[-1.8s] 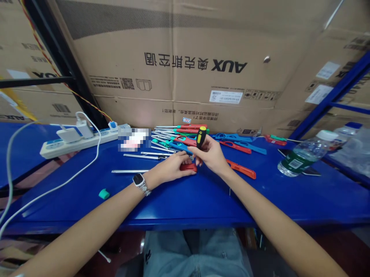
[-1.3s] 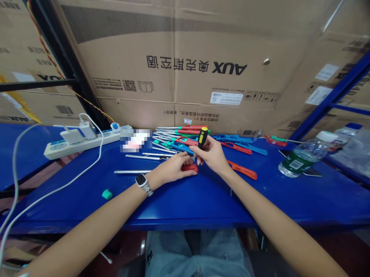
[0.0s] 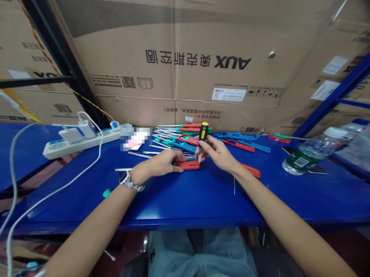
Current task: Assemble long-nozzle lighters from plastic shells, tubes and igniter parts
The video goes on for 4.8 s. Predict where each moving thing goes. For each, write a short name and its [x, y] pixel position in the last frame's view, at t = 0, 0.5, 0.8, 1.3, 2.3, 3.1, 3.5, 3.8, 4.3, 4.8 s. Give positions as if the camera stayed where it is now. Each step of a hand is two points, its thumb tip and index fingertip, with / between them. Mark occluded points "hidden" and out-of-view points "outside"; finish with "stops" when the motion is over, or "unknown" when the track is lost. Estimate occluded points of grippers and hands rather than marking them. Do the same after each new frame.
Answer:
black and yellow screwdriver: [202, 137] [201, 137] [201, 139] [204, 137] [202, 138] [204, 133] [202, 138] [213, 130] [212, 155] [216, 161]
red long-nozzle lighter: [185, 165] [186, 164] [188, 164] [187, 163] [187, 164] [188, 163] [187, 163] [188, 163] [184, 165] [193, 147]
left hand: [183, 171]/[185, 164] [186, 171]/[187, 162] [197, 169]/[198, 162] [196, 169]/[197, 163] [196, 168]/[197, 164] [196, 168]/[197, 163] [196, 168]/[198, 162] [196, 168]/[198, 161] [184, 171]/[182, 163] [191, 151]/[193, 145]
right hand: [198, 141]/[198, 144] [196, 142]/[196, 144] [191, 146]/[200, 145] [195, 143]/[198, 147] [190, 144]/[198, 142] [196, 137]/[200, 140] [190, 141]/[202, 145] [202, 134]/[212, 145] [206, 155]/[214, 159] [191, 154]/[189, 142]

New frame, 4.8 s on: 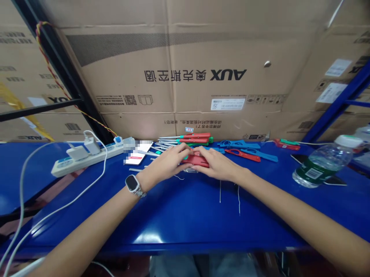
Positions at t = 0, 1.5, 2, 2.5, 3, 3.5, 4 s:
red long-nozzle lighter: [194, 160] [191, 138] [190, 137] [187, 138] [184, 140] stops
blue long-nozzle lighter: [185, 157] [185, 157] [185, 157] [183, 148] stops
left hand: [191, 165]/[193, 158] [180, 137]/[187, 134] [181, 136]/[187, 136] [172, 145]/[177, 146] [186, 167]/[184, 159] [190, 166]/[189, 160] [175, 156]/[170, 157]
right hand: [192, 168]/[189, 155] [191, 154]/[191, 151] [194, 150]/[195, 147] stops

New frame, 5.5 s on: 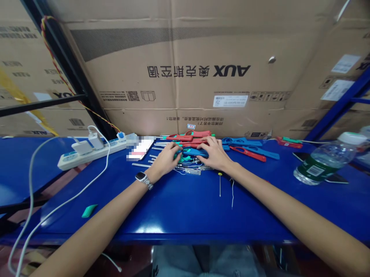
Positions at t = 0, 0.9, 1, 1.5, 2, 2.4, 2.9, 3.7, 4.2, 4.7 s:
blue plastic half shell: [232, 143] [236, 141] [239, 140] [241, 139] [213, 158] [192, 178] [193, 179] [188, 181] stops
blue long-nozzle lighter: [191, 152] [196, 149] [196, 149] [196, 149] [196, 149] [196, 149] [196, 149] [196, 149] [193, 187] [183, 161]
left hand: [181, 153]/[184, 151] [228, 142]/[228, 140] [230, 143]/[231, 140] [233, 140]/[235, 139] [210, 163]/[206, 162] [189, 185]/[185, 180] [189, 184]/[190, 176] [181, 161]/[177, 161] [183, 189]/[184, 188] [171, 160]/[170, 162]
right hand: [197, 155]/[197, 150] [244, 147]/[237, 140] [245, 147]/[240, 139] [243, 143]/[239, 138] [216, 163]/[211, 155] [195, 185]/[190, 176] [195, 184]/[190, 174] [197, 162]/[196, 162] [192, 159]/[193, 162] [192, 172]/[193, 175]

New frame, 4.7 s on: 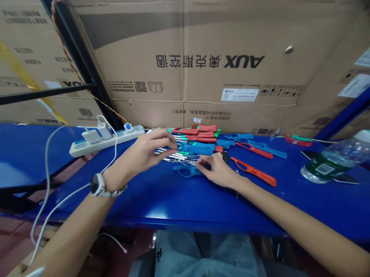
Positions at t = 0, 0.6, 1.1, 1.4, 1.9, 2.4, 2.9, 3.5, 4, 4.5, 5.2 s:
blue long-nozzle lighter: [194, 148] [197, 144] [202, 147] stops
metal tube with wired igniter parts: hidden hidden [184, 160] [185, 159] [190, 151] [194, 150] [193, 148] [194, 149] [189, 160] [190, 169] [194, 167]
left hand: [178, 151]/[177, 153] [192, 138]/[197, 139] [175, 155]/[176, 156] [178, 159]/[179, 158] [183, 151]/[184, 151] [181, 146]/[190, 140] [184, 143]/[188, 140] [183, 150]/[183, 150] [174, 159]/[172, 160] [183, 172]/[181, 170] [190, 168]/[191, 168]
right hand: [196, 164]/[198, 168] [208, 144]/[207, 145] [194, 159]/[195, 159] [193, 164]/[197, 162] [197, 156]/[198, 155] [202, 153]/[198, 152] [199, 151]/[200, 150] [201, 152]/[199, 148] [201, 164]/[201, 160] [200, 172]/[198, 171] [202, 172]/[198, 169]

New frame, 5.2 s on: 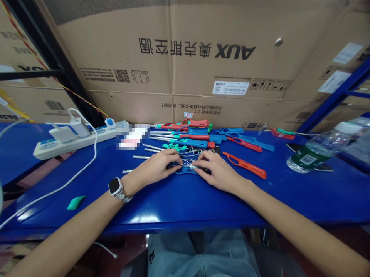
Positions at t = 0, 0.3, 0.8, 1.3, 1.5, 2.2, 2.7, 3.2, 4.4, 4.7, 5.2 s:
left hand: [181, 166]/[182, 166] [185, 166]/[187, 166] [185, 168]/[188, 169] [185, 167]/[187, 167] [185, 166]/[187, 164] [186, 165]/[184, 165] [188, 168]/[186, 168] [189, 169]/[189, 170] [188, 172]/[188, 166] [188, 172]/[188, 166] [187, 166]/[188, 169]

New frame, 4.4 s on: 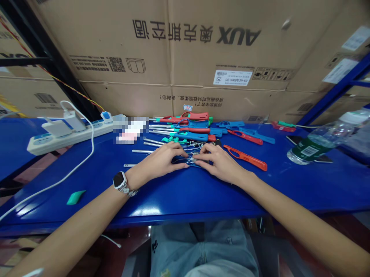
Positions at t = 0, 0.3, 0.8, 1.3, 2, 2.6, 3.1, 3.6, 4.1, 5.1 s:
blue plastic half shell: [191, 165] [191, 165] [190, 164] [190, 164] [191, 165] [191, 165] [186, 164] [183, 167] [183, 165] [185, 164]
metal tube with wired igniter parts: [190, 160] [190, 160] [190, 159] [190, 159] [191, 159] [191, 158] [188, 158] [183, 157] stops
left hand: [189, 165]/[189, 159] [189, 166]/[189, 159] [187, 160]/[188, 162] [187, 159]/[188, 162] [188, 161]/[189, 165] [185, 166]/[193, 161] [182, 160]/[185, 162] [181, 161]/[185, 162] [178, 161]/[182, 162] [178, 161]/[179, 163]
right hand: [196, 162]/[191, 160] [196, 163]/[190, 160] [196, 163]/[189, 160] [196, 163]/[190, 159] [195, 162]/[192, 161] [197, 162]/[192, 161] [200, 163]/[191, 162] [186, 161]/[184, 161] [190, 160]/[184, 162] [192, 159]/[188, 164]

